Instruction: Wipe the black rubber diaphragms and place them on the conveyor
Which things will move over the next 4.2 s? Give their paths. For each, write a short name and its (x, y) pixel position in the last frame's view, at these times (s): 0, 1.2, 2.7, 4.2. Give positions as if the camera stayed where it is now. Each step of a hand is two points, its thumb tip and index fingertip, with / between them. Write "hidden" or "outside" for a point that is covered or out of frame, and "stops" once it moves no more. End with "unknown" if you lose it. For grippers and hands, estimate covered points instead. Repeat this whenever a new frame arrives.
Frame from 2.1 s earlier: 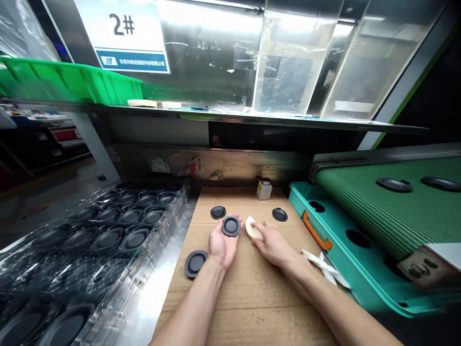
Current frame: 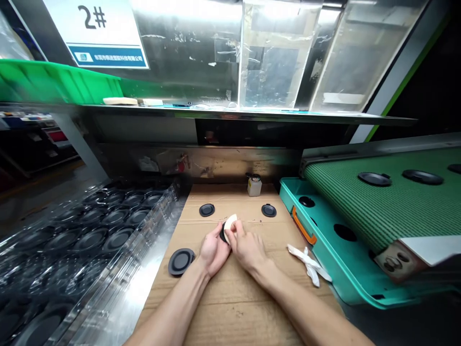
black rubber diaphragm: (224, 234) (239, 235) (219, 223) (240, 249)
white half-round sponge: (230, 225) (245, 218) (238, 227) (240, 229)
left hand: (226, 221)/(234, 216) (250, 244)/(229, 209) (209, 214)/(228, 216) (237, 225)/(247, 252)
right hand: (232, 225)/(239, 223) (245, 224)/(250, 211) (241, 228)/(241, 216) (247, 239)/(246, 244)

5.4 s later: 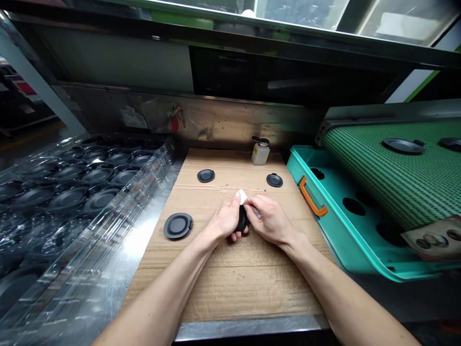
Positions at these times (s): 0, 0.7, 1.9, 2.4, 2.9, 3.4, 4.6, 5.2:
black rubber diaphragm: (242, 218) (241, 218) (244, 221) (246, 223) (230, 205) (219, 193) (194, 169) (205, 172)
white half-round sponge: (242, 197) (242, 197) (242, 197) (242, 197) (242, 197) (237, 195) (256, 193) (260, 193)
left hand: (242, 193)/(249, 223) (241, 192)/(249, 223) (244, 195)/(250, 227) (247, 197)/(250, 228) (225, 190)/(241, 205) (208, 179)/(229, 183) (205, 165)/(200, 160) (213, 177)/(206, 165)
right hand: (249, 209)/(246, 212) (250, 211)/(248, 214) (251, 212)/(254, 218) (253, 211)/(257, 220) (279, 210)/(279, 219) (238, 208)/(236, 196) (244, 203)/(241, 200) (244, 202)/(241, 199)

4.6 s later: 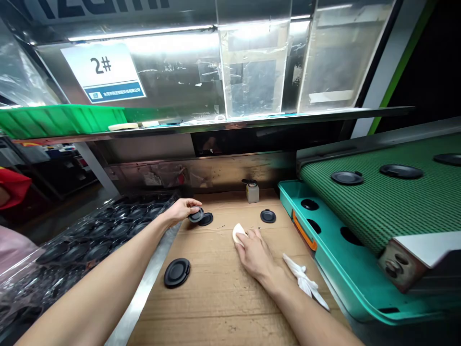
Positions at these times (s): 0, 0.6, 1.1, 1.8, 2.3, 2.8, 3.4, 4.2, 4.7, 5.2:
black rubber diaphragm: (196, 214) (206, 216) stops
black rubber diaphragm: (346, 178) (346, 178) (346, 178) (242, 206) (224, 239) (226, 238) (228, 236) (228, 233) (229, 230) (231, 237)
white half-round sponge: (238, 234) (240, 233) (241, 229) (245, 232) (223, 238) (220, 232) (239, 222) (229, 233) (226, 243) (232, 230)
left hand: (204, 211)/(202, 206) (212, 220)/(208, 209) (250, 195)/(246, 186) (254, 197)/(247, 193) (223, 224)/(234, 222) (220, 224)/(227, 221) (222, 225)/(230, 223) stops
right hand: (238, 244)/(236, 240) (238, 243)/(237, 239) (235, 241)/(239, 236) (245, 240)/(243, 235) (225, 242)/(223, 230) (225, 237)/(224, 229) (238, 229)/(239, 218) (232, 236)/(230, 226) (227, 237)/(224, 235) (233, 231)/(233, 227)

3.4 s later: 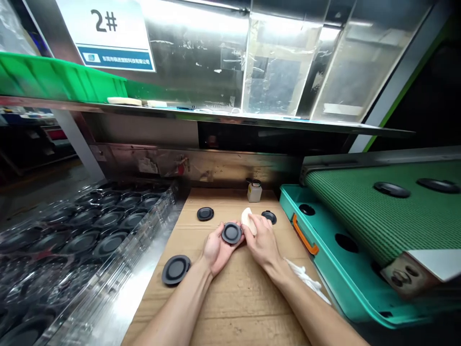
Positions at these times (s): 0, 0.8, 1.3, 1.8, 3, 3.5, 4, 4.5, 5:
black rubber diaphragm: (231, 233) (232, 230) (232, 227) (234, 234) (234, 235) (233, 231) (249, 235) (248, 236) (231, 226)
white half-round sponge: (248, 220) (238, 230) (235, 240) (240, 227) (248, 221) (252, 226) stops
left hand: (226, 221)/(235, 220) (229, 222)/(237, 219) (230, 223)/(237, 221) (228, 223)/(239, 221) (228, 223)/(237, 221) (227, 224)/(237, 219) (261, 250)/(239, 209) (262, 249)/(232, 207) (230, 219)/(230, 212)
right hand: (244, 227)/(245, 216) (239, 233)/(236, 223) (234, 234)/(229, 231) (239, 228)/(238, 224) (247, 222)/(255, 211) (255, 223)/(258, 221) (255, 225)/(257, 223) (254, 225)/(256, 224) (258, 220)/(257, 216)

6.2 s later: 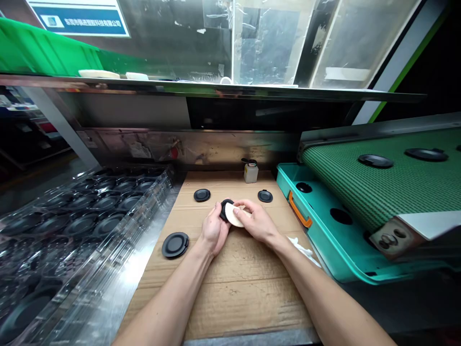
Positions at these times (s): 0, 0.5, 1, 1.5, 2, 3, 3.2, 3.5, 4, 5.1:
black rubber diaphragm: (226, 210) (228, 211) (228, 215) (150, 244) (164, 245) (177, 246) (171, 246) stops
black rubber diaphragm: (375, 161) (375, 161) (375, 161) (375, 161) (375, 161) (375, 161) (375, 161) (375, 161) (320, 158) (232, 214)
white half-round sponge: (233, 214) (239, 219) (242, 207) (241, 215) (240, 216) (239, 214) (235, 214) (238, 211) hidden (237, 200)
left hand: (220, 202)/(229, 199) (226, 203)/(233, 202) (223, 204)/(231, 205) (163, 239)/(162, 228) (176, 238)/(176, 232) (182, 259)/(191, 239) (187, 245)/(191, 216) (328, 160)/(313, 156) (336, 175)/(317, 152) (225, 203)/(236, 202)
right hand: (237, 210)/(233, 207) (243, 213)/(239, 213) (245, 205)/(245, 202) (241, 212)/(242, 210) (242, 212)/(242, 211) (242, 211)/(241, 210) (241, 210)/(241, 210) (244, 209)/(244, 210) (246, 210)/(243, 209) (233, 209)/(240, 197)

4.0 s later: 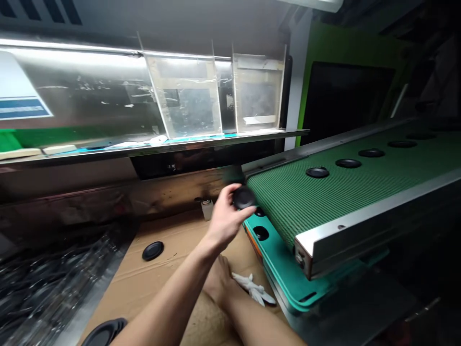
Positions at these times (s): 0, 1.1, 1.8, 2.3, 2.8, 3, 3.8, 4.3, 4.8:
black rubber diaphragm: (243, 198) (184, 272) (180, 274) (178, 276) (182, 269) (180, 270) (177, 267) stops
white half-round sponge: hidden (191, 252) (186, 257) (185, 266) (195, 261) (192, 268) (217, 269) stops
small white cloth wipe: hidden hidden hidden hidden hidden hidden (210, 228) (203, 202) (201, 202)
left hand: (254, 212)/(240, 193) (174, 260)/(188, 255) (175, 260)/(189, 256) (175, 259)/(186, 255) (174, 258)/(185, 255) (171, 259)/(183, 254) (168, 260)/(181, 249) stops
right hand: (198, 262)/(199, 260) (182, 266)/(194, 247) (180, 272)/(192, 249) (179, 271)/(184, 255) (190, 265)/(190, 255) (188, 265)/(187, 257) (208, 229)/(213, 228) (205, 204)/(205, 203) (202, 204)/(202, 204)

